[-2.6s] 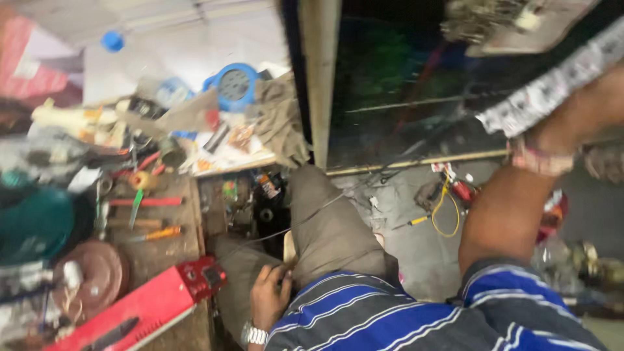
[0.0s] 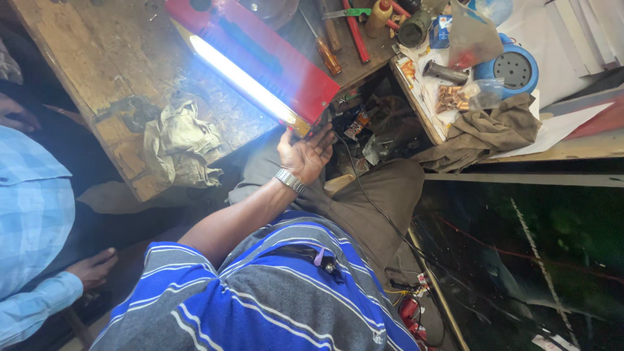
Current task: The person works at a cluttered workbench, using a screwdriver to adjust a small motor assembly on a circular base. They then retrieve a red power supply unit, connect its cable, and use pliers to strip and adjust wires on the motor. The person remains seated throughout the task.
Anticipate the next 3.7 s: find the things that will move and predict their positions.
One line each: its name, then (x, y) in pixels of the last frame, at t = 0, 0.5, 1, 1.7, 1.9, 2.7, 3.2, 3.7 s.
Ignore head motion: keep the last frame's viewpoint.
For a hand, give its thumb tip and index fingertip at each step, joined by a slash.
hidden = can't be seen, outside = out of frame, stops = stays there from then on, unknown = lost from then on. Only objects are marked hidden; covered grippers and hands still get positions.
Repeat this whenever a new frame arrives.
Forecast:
black power cord: (375, 210) (372, 207) (356, 170) (576, 164) (482, 116) (453, 35) (453, 72) (483, 156)
left hand: (290, 126)/(321, 124) (291, 131)/(320, 127) (300, 141)/(329, 147) (431, 172)/(438, 167) (459, 115)/(460, 112) outside/(473, 5) (517, 60)/(526, 76) (516, 130)/(486, 121)

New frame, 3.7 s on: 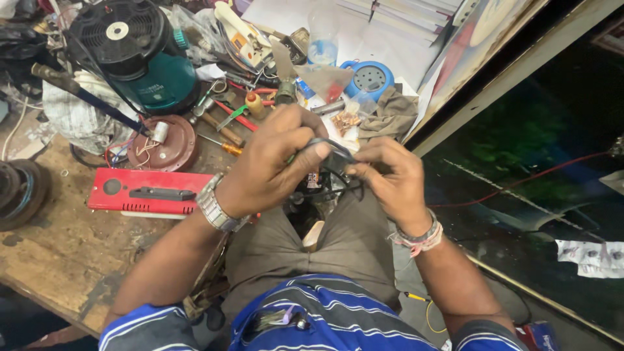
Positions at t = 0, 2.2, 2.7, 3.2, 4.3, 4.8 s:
black power cord: (336, 171) (365, 113) (306, 130) (343, 115) (404, 97) (343, 153)
left hand: (318, 153)/(303, 156) (322, 53)/(314, 95) unknown
right hand: (355, 168)/(358, 159) (438, 117)/(427, 120) (349, 131)/(352, 100) (389, 72)/(385, 74) (483, 40)/(476, 46) (546, 228)/(538, 217)

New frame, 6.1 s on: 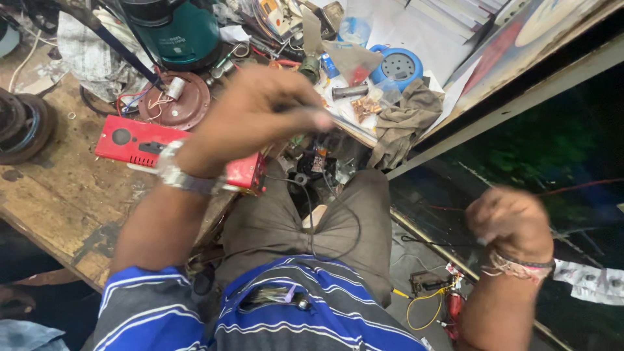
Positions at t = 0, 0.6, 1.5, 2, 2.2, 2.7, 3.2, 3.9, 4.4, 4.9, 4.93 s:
black power cord: (351, 137) (343, 113) (377, 192) (340, 181) (332, 178) (303, 171) (301, 167) (308, 175) (305, 163) (297, 162) (296, 160)
left hand: (317, 126)/(313, 124) (313, 113)/(315, 108) (350, 182)/(346, 168) (333, 181)/(335, 170) (333, 190)/(335, 156) (297, 161)/(288, 147) (285, 144)/(280, 145) (299, 172)/(292, 165) (284, 155)/(275, 153) (284, 157)/(277, 157) (285, 158)/(278, 159)
right hand: (504, 209)/(490, 211) (510, 164)/(491, 179) (385, 184)/(380, 197) (341, 169)/(343, 178) (337, 164)/(336, 183) (308, 163)/(302, 155) (298, 159)/(308, 152) (330, 161)/(328, 156) (330, 162)/(327, 168) (303, 164)/(307, 151) (304, 160)/(310, 149)

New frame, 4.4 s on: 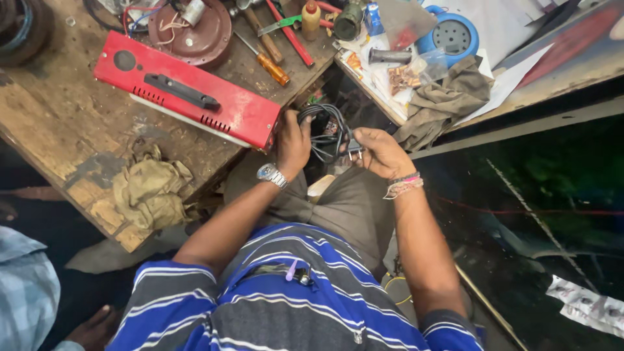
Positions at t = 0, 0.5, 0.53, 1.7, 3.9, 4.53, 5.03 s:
red and yellow power supply unit: (187, 93) (187, 93) (187, 93) (155, 92) hidden (19, 136) (19, 136)
black power cord: (327, 132) (321, 128) (320, 126) (186, 113) hidden outside outside
round pink motor assembly with black rod: (190, 28) (190, 28) (190, 28) (190, 28) (190, 28) (200, 53) hidden
left hand: (310, 118)/(300, 115) (309, 120)/(301, 119) (310, 122)/(302, 122) (207, 145)/(197, 93) unknown
right hand: (357, 137)/(352, 143) (328, 133)/(335, 120) (329, 129)/(338, 118) (219, 118)/(218, 112) (298, 149)/(297, 143) (312, 152)/(312, 148) (325, 167)/(327, 163)

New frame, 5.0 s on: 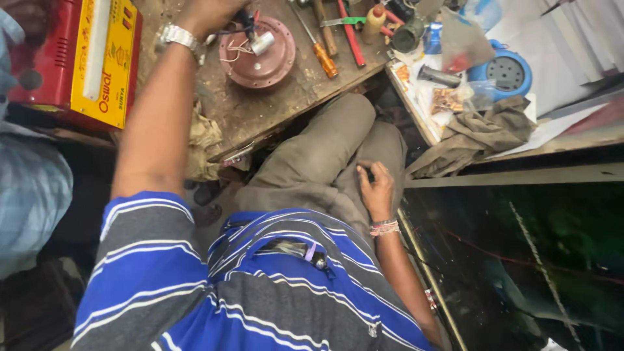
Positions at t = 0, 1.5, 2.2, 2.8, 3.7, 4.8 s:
round pink motor assembly with black rod: hidden (258, 63) (266, 65) (267, 55) (272, 62) (279, 50)
right hand: (359, 167)/(362, 164) (316, 99)/(316, 92) (275, 53)/(282, 33) (275, 42)/(280, 21) (281, 54)/(288, 32) (295, 43)/(307, 24)

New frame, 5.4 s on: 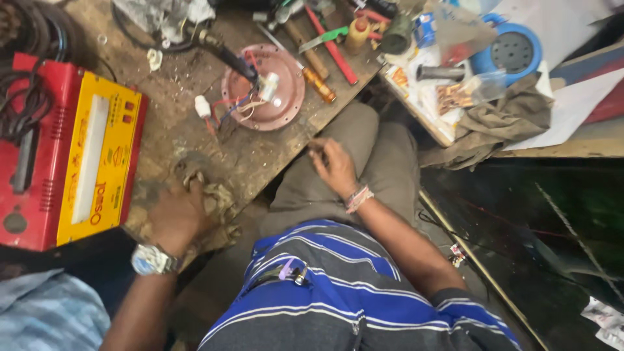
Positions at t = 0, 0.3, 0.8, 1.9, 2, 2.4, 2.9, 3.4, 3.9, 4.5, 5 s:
round pink motor assembly with black rod: (263, 88) (263, 88) (261, 92) (269, 86) (269, 87) (275, 86) (272, 91) (273, 94) (273, 92) (275, 92) (280, 95)
red-handled pliers: (372, 21) (372, 21) (357, 12) outside outside (376, 82) (319, 101) (305, 99) (316, 91) (313, 93) (315, 98)
left hand: (215, 212)/(197, 180) (199, 199)/(199, 184) (247, 85)/(223, 62) (260, 65)/(251, 61) (262, 64)/(251, 60) (279, 58)/(264, 54) (277, 51)/(263, 61) (273, 58)/(254, 62) (271, 57)/(253, 62) (270, 55)/(255, 60) (278, 61)/(260, 64)
right hand: (312, 155)/(313, 146) (328, 126)/(329, 119) (366, 35)/(362, 21) outside outside (381, 111)/(371, 91) (336, 121)/(328, 100) (330, 121)/(318, 98) (333, 108)/(323, 82) (326, 112)/(317, 84) (345, 127)/(322, 96)

